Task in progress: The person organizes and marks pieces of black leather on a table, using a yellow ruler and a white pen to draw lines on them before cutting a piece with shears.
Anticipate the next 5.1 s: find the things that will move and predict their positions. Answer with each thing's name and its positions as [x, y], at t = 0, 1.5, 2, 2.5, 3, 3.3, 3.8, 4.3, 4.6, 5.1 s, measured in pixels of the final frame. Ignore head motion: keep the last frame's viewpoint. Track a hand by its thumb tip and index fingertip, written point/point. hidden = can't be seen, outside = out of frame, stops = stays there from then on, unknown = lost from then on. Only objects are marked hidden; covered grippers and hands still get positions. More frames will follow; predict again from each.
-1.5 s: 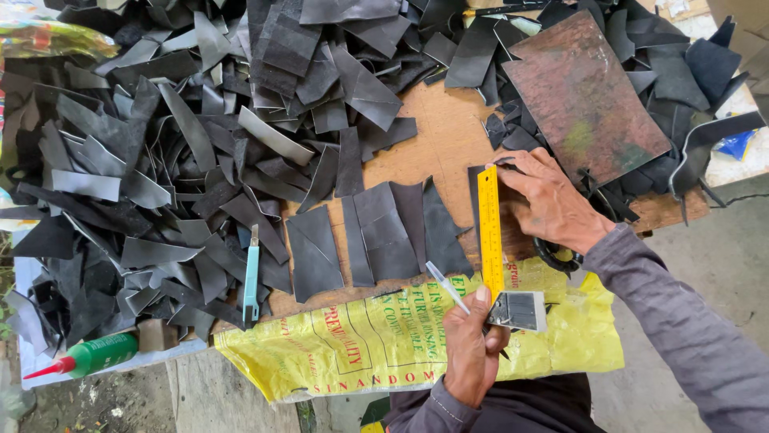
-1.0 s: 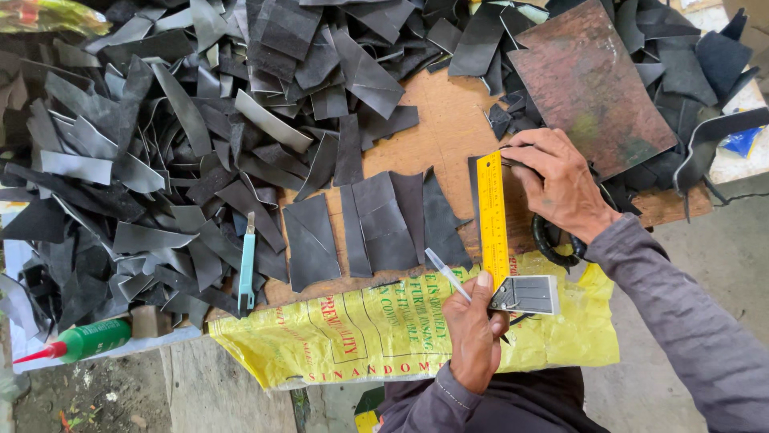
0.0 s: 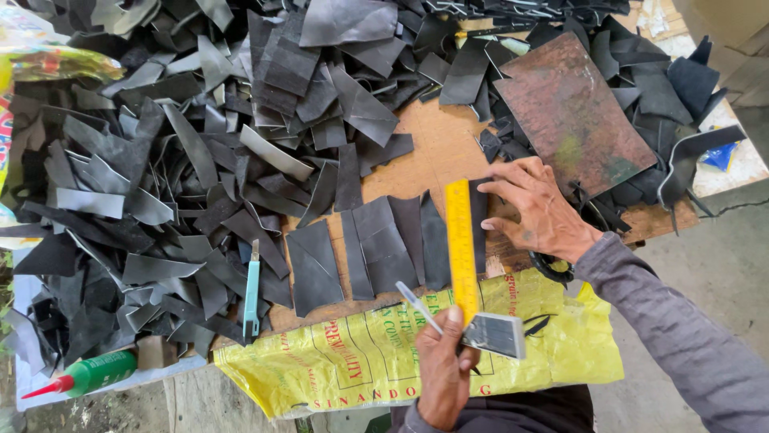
yellow try square ruler: [464, 265] [435, 262] [441, 266] [491, 262] [486, 253] [488, 253] [493, 251] [493, 247] [492, 249] [486, 252]
white pen: [428, 318] [405, 324] [410, 327] [459, 319] [453, 310] [453, 310] [463, 311] [463, 309] [460, 308] [453, 309]
left hand: [451, 309]/[468, 320] [429, 311]/[445, 322] [437, 317]/[452, 322] [482, 309]/[502, 319] [478, 300]/[495, 301] [479, 299]/[495, 303] [488, 295]/[500, 299] [488, 292]/[495, 286] [483, 292]/[497, 294] [479, 294]/[493, 300]
right hand: [488, 228]/[486, 191] [495, 212]/[491, 196] [488, 228]/[487, 194] [497, 232]/[481, 188] [498, 234]/[487, 170] [509, 213]/[481, 181] [509, 205]/[482, 193] [503, 211]/[482, 190] [504, 203]/[487, 175] [509, 197]/[487, 176]

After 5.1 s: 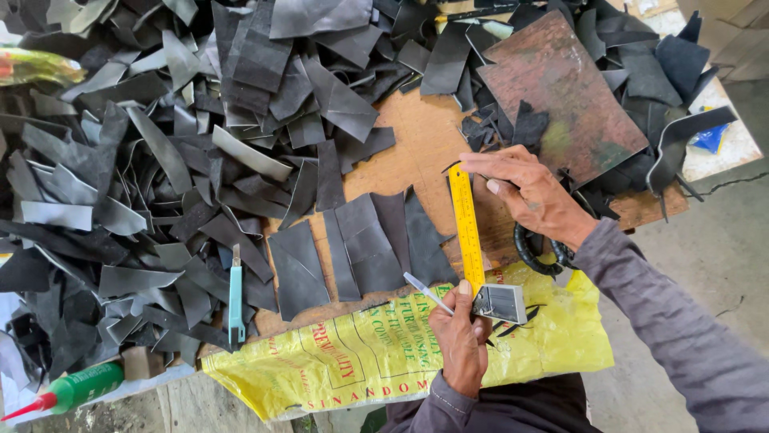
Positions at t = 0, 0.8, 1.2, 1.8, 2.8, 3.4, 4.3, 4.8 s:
yellow try square ruler: [469, 241] [479, 237] [478, 235] [479, 235] [377, 256] [378, 257] [378, 261] [379, 255]
white pen: [437, 301] [451, 305] [449, 302] [450, 297] [346, 331] [345, 336] [344, 343] [344, 336]
narrow tapered black leather strip: [451, 212] [451, 212] [451, 212] [451, 212] [459, 220] [470, 213] [466, 184] [463, 209]
left hand: [463, 284]/[477, 289] [477, 284]/[486, 280] [473, 281]/[479, 276] [475, 281]/[482, 278] [370, 310]/[382, 306] [368, 315]/[380, 307] [371, 320]/[384, 313] [372, 314]/[383, 306]
right hand: [489, 184]/[466, 164] [480, 201]/[472, 179] [480, 199]/[471, 178] [475, 206]/[469, 174] [464, 200]/[454, 176] [495, 231]/[488, 216] [483, 204]/[480, 184] [482, 248]/[476, 224]

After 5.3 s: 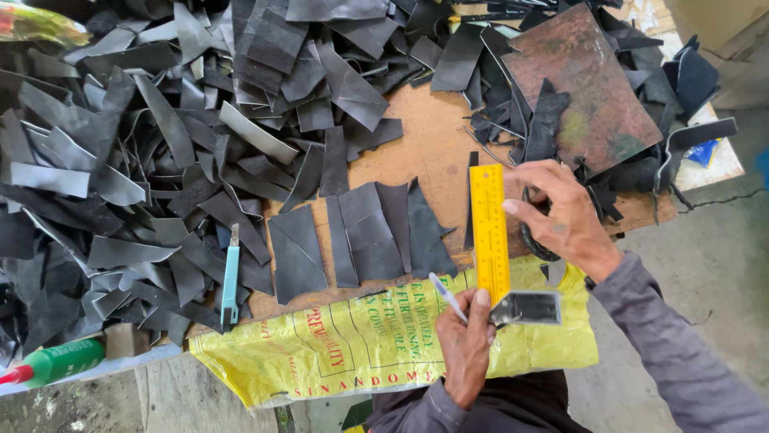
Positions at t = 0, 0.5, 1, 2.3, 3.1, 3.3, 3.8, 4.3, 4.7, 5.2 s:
yellow try square ruler: [490, 243] [485, 236] [473, 232] [481, 224] [481, 224] [479, 225] [476, 234] [478, 224] stops
white pen: [454, 304] [445, 294] [443, 294] stops
left hand: [481, 298]/[490, 297] [469, 280]/[483, 284] [464, 278]/[475, 287] [470, 274]/[479, 275] [467, 273]/[479, 277] [466, 276]/[476, 286] [464, 281]/[467, 292] [464, 277]/[476, 283] stops
right hand: [511, 207]/[511, 178] [504, 198]/[486, 167] [499, 183]/[474, 151] [487, 186]/[477, 160] [493, 190]/[474, 164] [490, 193]/[475, 166] [478, 191]/[482, 172] [491, 194]/[473, 166] stops

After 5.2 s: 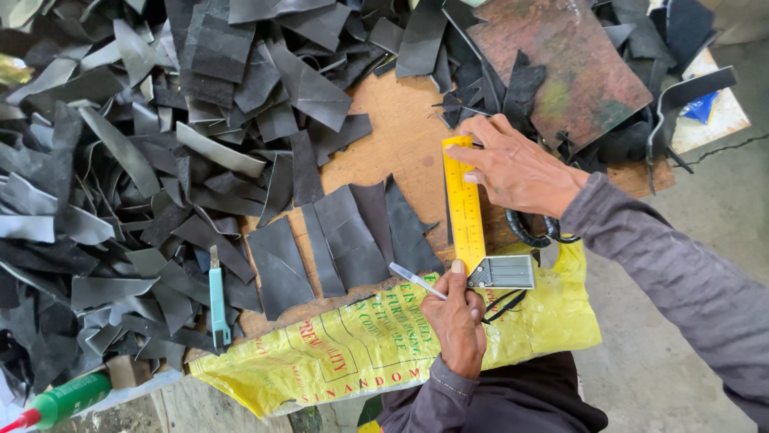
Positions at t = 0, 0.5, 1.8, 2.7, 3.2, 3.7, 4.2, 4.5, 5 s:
white pen: [427, 286] [427, 291] [429, 287] [432, 284] [401, 303] [387, 82] [386, 103] stops
teal utility knife: [217, 300] [217, 300] [217, 300] [217, 300] [217, 300] [217, 300] [215, 283] [196, 288] [440, 193]
left hand: [456, 265]/[471, 267] [456, 273]/[466, 280] [457, 265]/[472, 268] [458, 265]/[472, 268] [431, 292]/[430, 286] [396, 90]/[387, 90] [226, 284]/[194, 274] [208, 291]/[183, 280] [440, 202]/[444, 187]
right hand: [475, 178]/[449, 152] [465, 175]/[457, 149] [458, 198]/[448, 152] [465, 232]/[449, 152] [463, 225]/[451, 142] [468, 231]/[447, 150] [467, 233]/[457, 155] [468, 235]/[458, 155] [463, 226]/[449, 152]

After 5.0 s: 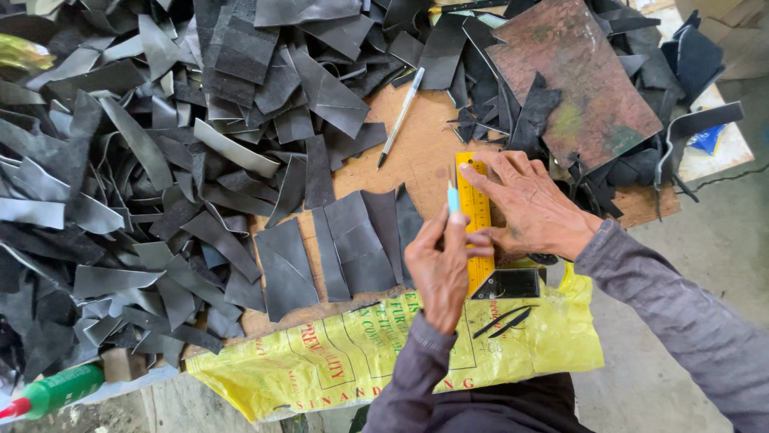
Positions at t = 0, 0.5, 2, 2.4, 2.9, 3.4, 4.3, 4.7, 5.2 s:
teal utility knife: [454, 207] [460, 192] [463, 190] [465, 190] [466, 190] [467, 193] [468, 228] [468, 283] [465, 302]
left hand: [456, 215]/[460, 201] [462, 194]/[467, 185] [466, 197]/[465, 191] [467, 195]/[466, 193] [467, 194]/[466, 197] [470, 198]/[471, 199] [471, 235]/[476, 237] [469, 294]/[471, 288] [463, 306]/[464, 295]

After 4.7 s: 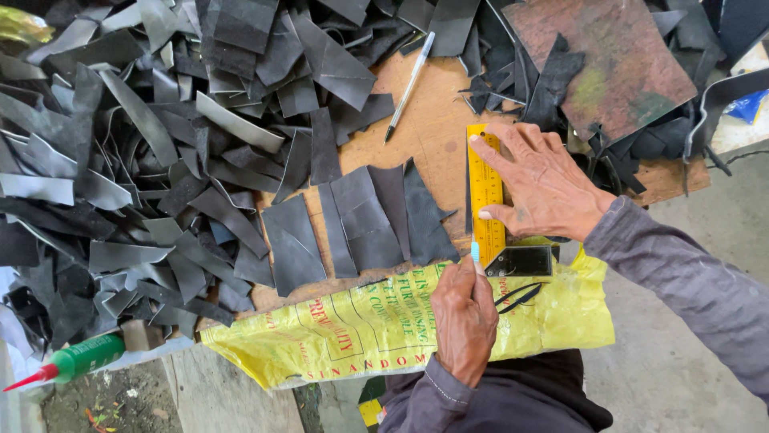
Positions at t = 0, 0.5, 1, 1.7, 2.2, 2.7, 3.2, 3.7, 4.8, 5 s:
teal utility knife: [476, 259] [472, 279] [469, 165] [473, 171] [474, 199] [476, 252] [473, 273] [467, 175] [470, 159] [471, 161]
left hand: [477, 270]/[480, 264] [470, 283]/[472, 272] [471, 168]/[472, 173] [476, 175]/[476, 185] [478, 209]/[480, 214] [476, 263]/[479, 253] [476, 286]/[477, 274] [466, 184]/[471, 180] [472, 164]/[473, 164] [475, 167]/[475, 174]

